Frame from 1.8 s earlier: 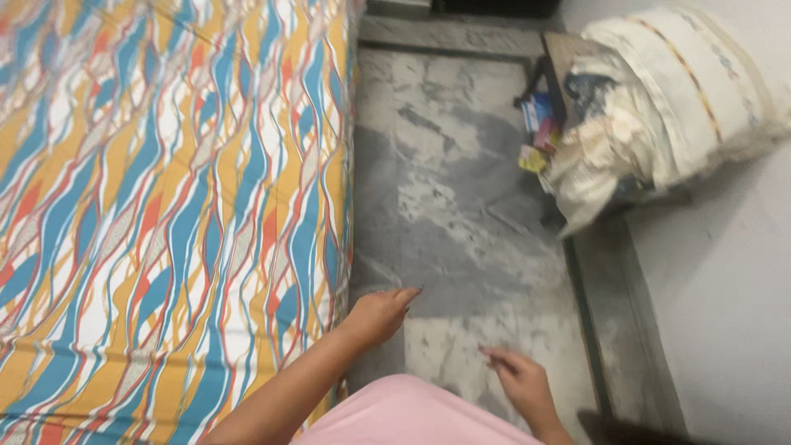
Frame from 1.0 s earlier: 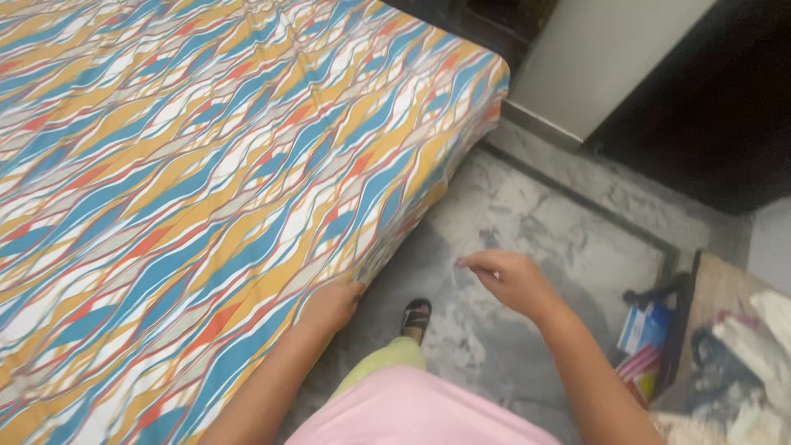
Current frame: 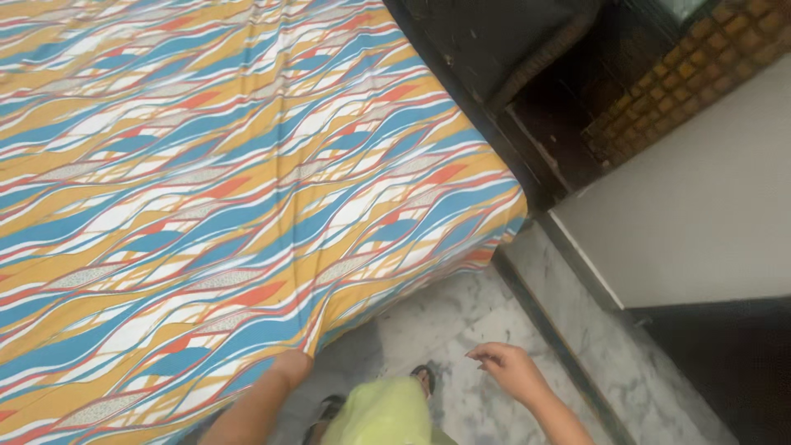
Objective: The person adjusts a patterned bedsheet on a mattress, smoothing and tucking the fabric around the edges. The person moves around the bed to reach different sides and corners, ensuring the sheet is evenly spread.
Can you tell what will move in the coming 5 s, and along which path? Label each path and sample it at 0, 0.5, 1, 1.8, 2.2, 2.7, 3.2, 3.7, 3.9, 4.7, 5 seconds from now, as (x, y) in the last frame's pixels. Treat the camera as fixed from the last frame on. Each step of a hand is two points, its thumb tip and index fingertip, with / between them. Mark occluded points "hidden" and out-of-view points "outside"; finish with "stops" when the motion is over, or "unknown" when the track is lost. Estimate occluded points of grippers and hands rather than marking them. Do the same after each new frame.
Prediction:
colorful wave-patterned bedsheet: (235, 179) (278, 177) (306, 157) (306, 163) (325, 172) (346, 171) (368, 156) (376, 157) (390, 144) (380, 188) (387, 188)
left hand: (301, 365)/(302, 366) (414, 284)/(403, 272) (471, 262)/(467, 256) (509, 232)/(505, 233) (497, 239)/(496, 239) (498, 237)/(495, 239) (470, 188)/(465, 192) (494, 189)/(489, 187) (503, 184)/(499, 172) (523, 218)/(518, 216) (528, 207)/(520, 204)
right hand: (485, 360)/(472, 353) (489, 260)/(483, 259) (500, 224)/(506, 240) (549, 199)/(555, 214) (536, 211)/(538, 227) (521, 200)/(521, 207) (495, 192)/(498, 191) (526, 199)/(519, 207) (548, 196)/(538, 196) (543, 189)/(526, 204) (538, 208)/(533, 215)

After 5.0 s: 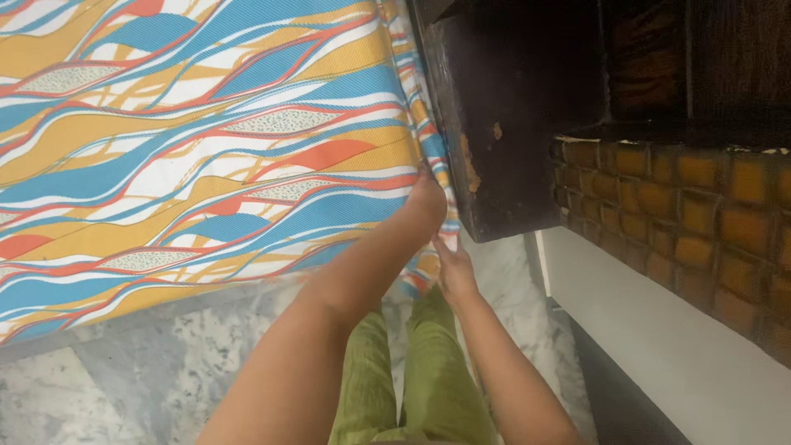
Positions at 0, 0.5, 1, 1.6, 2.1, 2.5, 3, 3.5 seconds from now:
colorful wave-patterned bedsheet: (210, 146) (230, 156) (217, 145) (133, 104) (126, 123) (115, 118) (112, 106) (177, 185)
left hand: (437, 217)/(435, 200) (446, 191)/(441, 171) (449, 197)/(445, 171) (425, 243)/(417, 224) (379, 254)/(389, 194) (329, 279)/(343, 213) (332, 277)/(341, 206) (343, 274)/(347, 203)
right hand: (438, 238)/(438, 231) (446, 248)/(441, 248) (439, 249)/(432, 251) (374, 230)/(366, 226) (371, 247)/(362, 246) (337, 263)/(330, 263) (346, 282)/(343, 282) (330, 331)/(329, 324)

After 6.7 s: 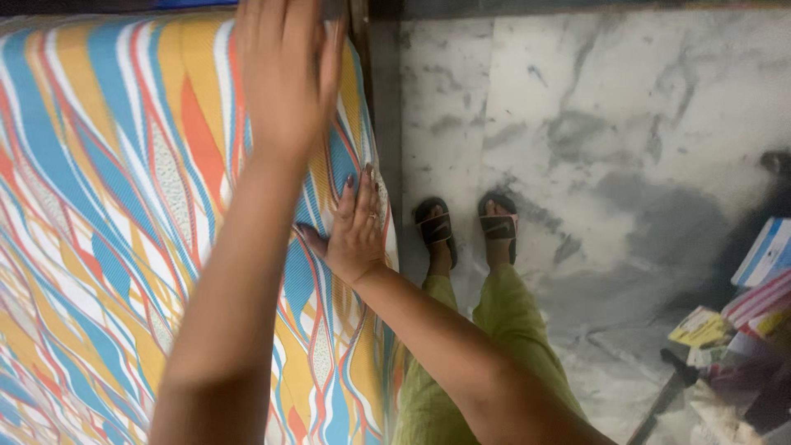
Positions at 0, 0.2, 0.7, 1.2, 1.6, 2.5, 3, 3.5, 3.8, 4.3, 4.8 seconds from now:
colorful wave-patterned bedsheet: (173, 229) (178, 246) (201, 341) (213, 396) (257, 441) (287, 434) (281, 423) (265, 402) (265, 402) (256, 402) (250, 418)
left hand: (322, 89)/(301, 47) (296, 287)/(251, 271) (325, 338)/(286, 336) (327, 334)/(280, 330) (370, 410)/(336, 388) (397, 423)/(408, 407) (393, 400)/(397, 381) (395, 383)/(401, 364) (388, 396)/(396, 371) (388, 405)/(391, 380) (373, 432)/(383, 397)
right hand: (300, 227)/(353, 179) (299, 223)/(352, 177) (308, 227)/(356, 181) (402, 341)/(400, 328) (400, 352)/(398, 340) (409, 370)/(392, 380) (430, 364)/(432, 359) (412, 370)/(406, 367) (391, 393)/(388, 383) (386, 419)/(382, 401) (390, 394)/(367, 385)

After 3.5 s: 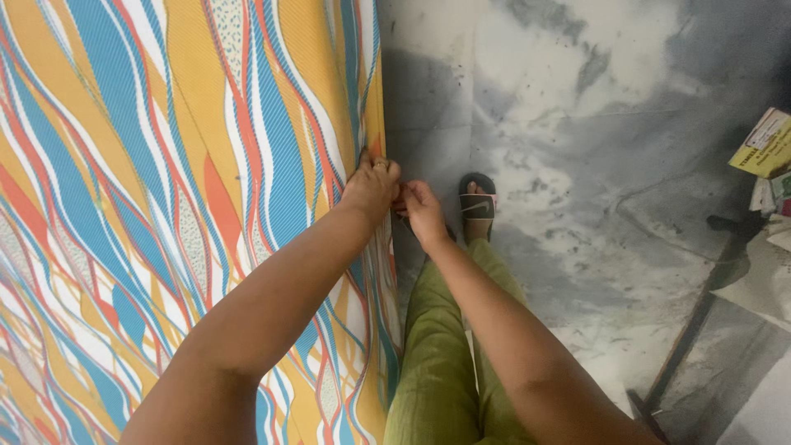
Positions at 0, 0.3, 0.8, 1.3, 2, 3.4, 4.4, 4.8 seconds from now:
colorful wave-patterned bedsheet: (185, 210) (183, 204) (166, 196) (148, 197) (168, 210) (191, 339) outside outside
left hand: (382, 198)/(390, 174) (373, 207)/(382, 176) (373, 221)/(375, 190) (351, 244)/(365, 201) (361, 241)/(367, 219) (322, 371)/(257, 382) (313, 376)/(246, 391) (353, 418)/(316, 413)
right hand: (406, 188)/(398, 188) (378, 219)/(374, 216) (372, 248)/(366, 232) (374, 184)/(340, 189) (393, 254)/(379, 255) (326, 291)/(371, 245) (337, 408)/(353, 403) (404, 386)/(403, 374)

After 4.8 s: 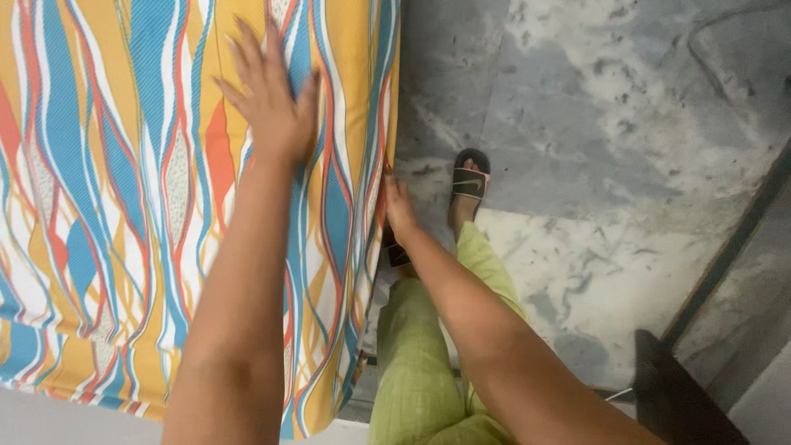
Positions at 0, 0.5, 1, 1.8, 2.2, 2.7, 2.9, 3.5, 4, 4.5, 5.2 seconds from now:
colorful wave-patterned bedsheet: (185, 204) (186, 233) (188, 217) (166, 201) (170, 196) (162, 199) (157, 205) (151, 267) (187, 281) (210, 340) (153, 348)
left hand: (321, 74)/(264, 26) (363, 284)/(380, 263) (365, 258)/(383, 231) (364, 273)/(371, 239) (355, 273)/(366, 242) (361, 280)/(370, 254) (366, 298)/(370, 274) (348, 374)/(349, 345) (347, 344)/(351, 325) (345, 371)/(346, 346) (281, 442)/(286, 441)
right hand: (392, 172)/(391, 175) (420, 203)/(415, 197) (389, 226)/(393, 217) (359, 170)/(356, 186) (346, 198)/(346, 206) (364, 199)/(349, 207) (363, 208)/(364, 220) (372, 301)/(377, 293) (400, 343)/(404, 337) (345, 414)/(362, 365) (330, 354)/(348, 326)

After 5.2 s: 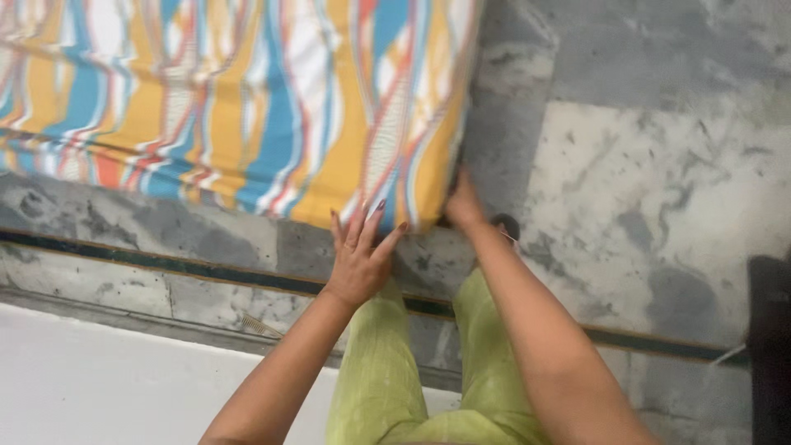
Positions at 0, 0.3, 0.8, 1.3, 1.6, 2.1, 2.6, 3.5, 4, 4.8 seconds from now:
colorful wave-patterned bedsheet: (247, 99) (206, 104) (243, 104) (210, 120) (170, 112) (90, 73) (107, 106) (184, 132) (196, 99) (201, 107)
left hand: (386, 244)/(400, 223) (265, 225)/(221, 204) (106, 189)/(140, 182) (134, 209)/(160, 208) (62, 205)/(103, 205) outside outside/(2, 174) (136, 192)/(131, 184) (131, 137)/(132, 131) (133, 143)/(133, 137)
right hand: (429, 188)/(448, 161) (450, 183)/(462, 157) (330, 256)/(334, 243) (241, 207)/(243, 197) (252, 207)/(256, 200) (251, 203)/(262, 192) (263, 231)/(271, 227) (282, 213)/(288, 203) (328, 162)/(333, 144) (338, 204)/(340, 206)

